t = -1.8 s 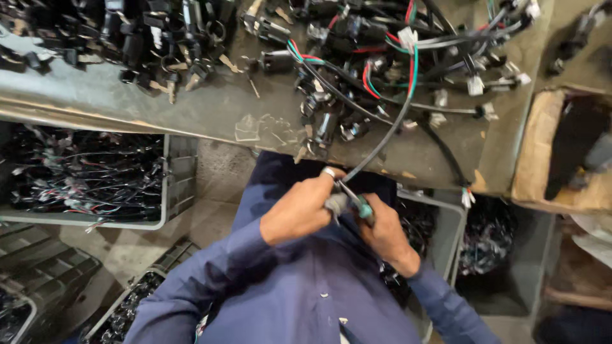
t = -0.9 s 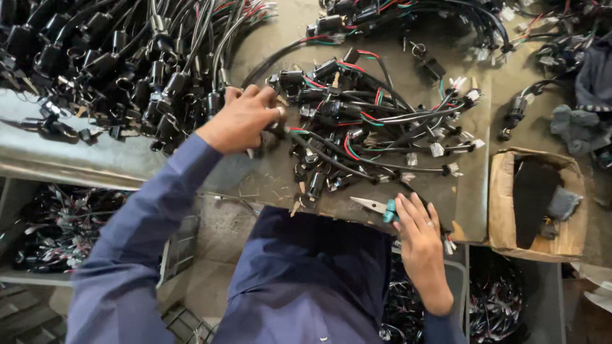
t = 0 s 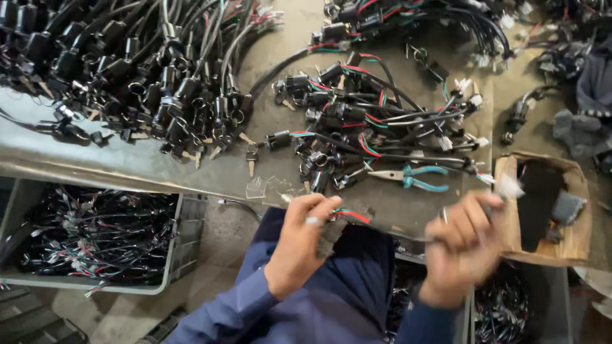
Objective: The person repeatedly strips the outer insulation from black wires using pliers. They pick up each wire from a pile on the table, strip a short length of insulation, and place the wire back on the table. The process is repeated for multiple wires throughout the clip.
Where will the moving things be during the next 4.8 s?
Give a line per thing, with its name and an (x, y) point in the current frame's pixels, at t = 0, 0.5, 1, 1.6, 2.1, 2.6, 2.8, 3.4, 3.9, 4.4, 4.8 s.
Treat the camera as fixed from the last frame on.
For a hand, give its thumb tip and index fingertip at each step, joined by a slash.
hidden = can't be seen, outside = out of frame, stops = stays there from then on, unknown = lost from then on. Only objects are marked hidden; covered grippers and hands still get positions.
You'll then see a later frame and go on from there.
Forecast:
teal-handled needle-nose pliers: (408, 177) (408, 177) (408, 177) (408, 177) (408, 177) (408, 177) (408, 177) (408, 177) (412, 196) (370, 242) (368, 249)
black key switch with cable: (320, 220) (369, 255) (351, 244) (343, 248) (355, 247) (347, 234) (352, 235) (362, 240) (331, 208) (343, 241) (335, 237)
left hand: (343, 239)/(347, 215) (375, 270)/(382, 254) (354, 254)/(358, 244) (346, 262)/(354, 236) (350, 266)/(370, 233) (354, 237)/(358, 218) (362, 245)/(366, 221) (373, 239)/(377, 222) (345, 214)/(351, 187) (354, 244)/(367, 218) (342, 249)/(348, 223)
right hand: (513, 207)/(504, 204) (533, 224)/(490, 239) (378, 237)/(370, 233) (358, 253)/(368, 234) (366, 248)/(377, 228) (349, 257)/(353, 232) (360, 249)/(357, 234) (370, 239)/(369, 226) (409, 211)/(429, 205) (369, 253)/(370, 231) (377, 272)/(368, 239)

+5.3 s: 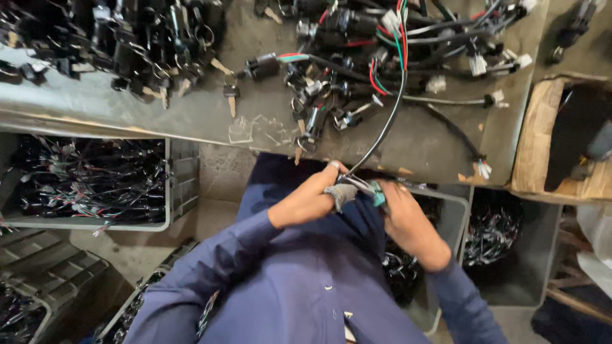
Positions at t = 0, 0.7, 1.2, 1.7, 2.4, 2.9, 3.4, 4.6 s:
teal-handled needle-nose pliers: (374, 192) (367, 198) (364, 206) (417, 173) (419, 122) stops
black key switch with cable: (339, 183) (334, 180) (343, 196) (307, 147) (236, 52) stops
black key switch with cable: hidden hidden hidden hidden (405, 175) (357, 194) (373, 208) (362, 183)
left hand: (352, 193)/(350, 184) (332, 188)/(335, 167) (348, 206)/(355, 180) (262, 131)/(263, 97) (413, 175)/(429, 160) (364, 187)/(374, 184) (371, 213)/(385, 204) (365, 200)/(377, 173)
right hand: (387, 212)/(378, 184) (372, 211)/(373, 195) (356, 209)/(357, 195) (404, 176)/(418, 157) (547, 105)/(483, 84) outside (558, 204)/(510, 222) (380, 191)/(407, 159)

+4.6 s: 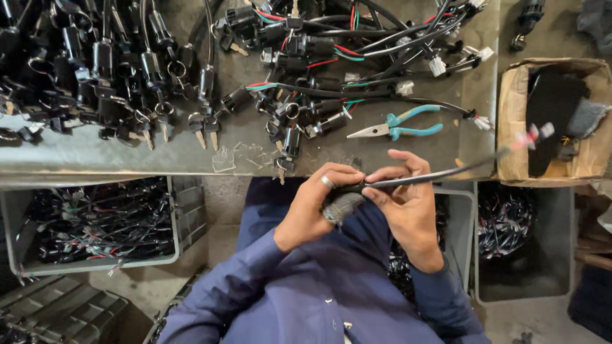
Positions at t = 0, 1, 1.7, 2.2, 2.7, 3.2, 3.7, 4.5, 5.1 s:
teal-handled needle-nose pliers: (393, 127) (393, 127) (405, 138) (369, 198) (372, 196) (363, 200) (355, 205) (360, 215) (378, 154)
black key switch with cable: (348, 189) (344, 194) (337, 174) (339, 193) (330, 191) (327, 193) (319, 193) (336, 216) hidden
left hand: (353, 205)/(359, 178) (352, 196)/(355, 176) (343, 166)/(350, 147) (341, 183)/(355, 168) (338, 199)/(340, 172) (338, 199)/(334, 189) (318, 203)/(317, 184) (335, 220)/(344, 193) (229, 107)/(242, 69)
right hand: (368, 195)/(388, 160) (358, 209)/(356, 192) (401, 153)/(426, 131) (373, 217)/(365, 190) (385, 211)/(369, 179) (381, 211)/(367, 189) (361, 215)/(358, 200) (346, 211)/(342, 199) (396, 163)/(392, 137)

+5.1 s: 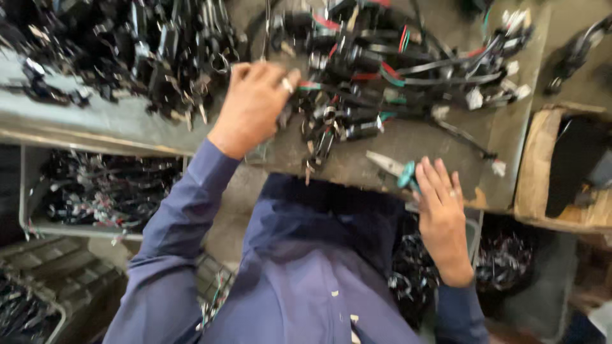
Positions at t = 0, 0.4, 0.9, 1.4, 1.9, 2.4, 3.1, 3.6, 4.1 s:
teal-handled needle-nose pliers: (404, 173) (444, 132) stops
black key switch with cable: (279, 96) (342, 210) (392, 236) (372, 217) (369, 205) (374, 209) (377, 213) (362, 191) (378, 226)
left hand: (271, 105)/(292, 72) (343, 221)/(360, 207) (401, 247)/(409, 219) (379, 223)/(388, 211) (378, 218)/(388, 189) (372, 225)/(395, 197) (377, 224)/(394, 196) (373, 197)/(378, 168) (397, 230)/(404, 201)
right hand: (419, 185)/(420, 159) (463, 153)/(404, 142) (542, 193)/(497, 197) (528, 175)/(503, 180) (398, 211)/(424, 177) (393, 209)/(415, 174) (395, 209)/(423, 172) (374, 222)/(379, 192) (388, 231)/(390, 214)

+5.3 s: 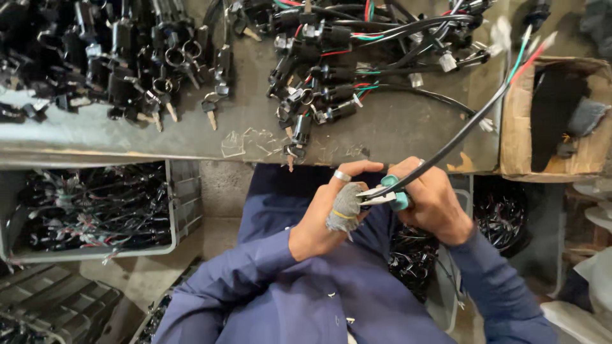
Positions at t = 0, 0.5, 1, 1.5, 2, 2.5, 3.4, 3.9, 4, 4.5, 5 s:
teal-handled needle-nose pliers: (390, 193) (371, 196) (363, 201) (359, 204) (374, 215) (364, 220) (383, 167) (406, 106) stops
black key switch with cable: (352, 199) (338, 195) (331, 193) (325, 189) (352, 224) (291, 206) hidden hidden hidden hidden hidden
black key switch with cable: hidden hidden hidden hidden hidden hidden (378, 152) (372, 208) (388, 223) (361, 195) (351, 188)
left hand: (367, 205)/(374, 170) (345, 203)/(343, 187) (337, 200)/(331, 186) (327, 200)/(325, 178) (361, 241)/(375, 202) (305, 206)/(300, 192) (371, 140)/(377, 141) (363, 221)/(378, 200) (376, 235)/(389, 209) (370, 198)/(368, 197) (358, 203)/(360, 175)
right hand: (393, 194)/(388, 173) (385, 211)/(375, 190) (373, 211)/(368, 194) (362, 220)/(361, 199) (363, 212)/(358, 197) (362, 231)/(364, 219) (465, 97)/(418, 86) (492, 213)/(454, 231) (513, 172)/(478, 188) (438, 151)/(408, 158) (374, 188)/(379, 180)

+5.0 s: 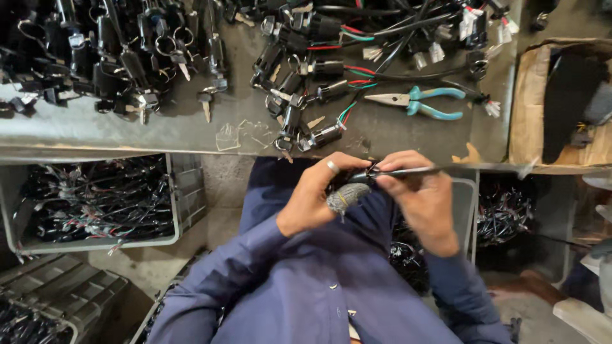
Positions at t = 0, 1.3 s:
black key switch with cable: (356, 179) (370, 192)
left hand: (363, 194)/(365, 165) (374, 196)/(378, 173)
right hand: (380, 179)/(385, 170) (368, 196)/(369, 187)

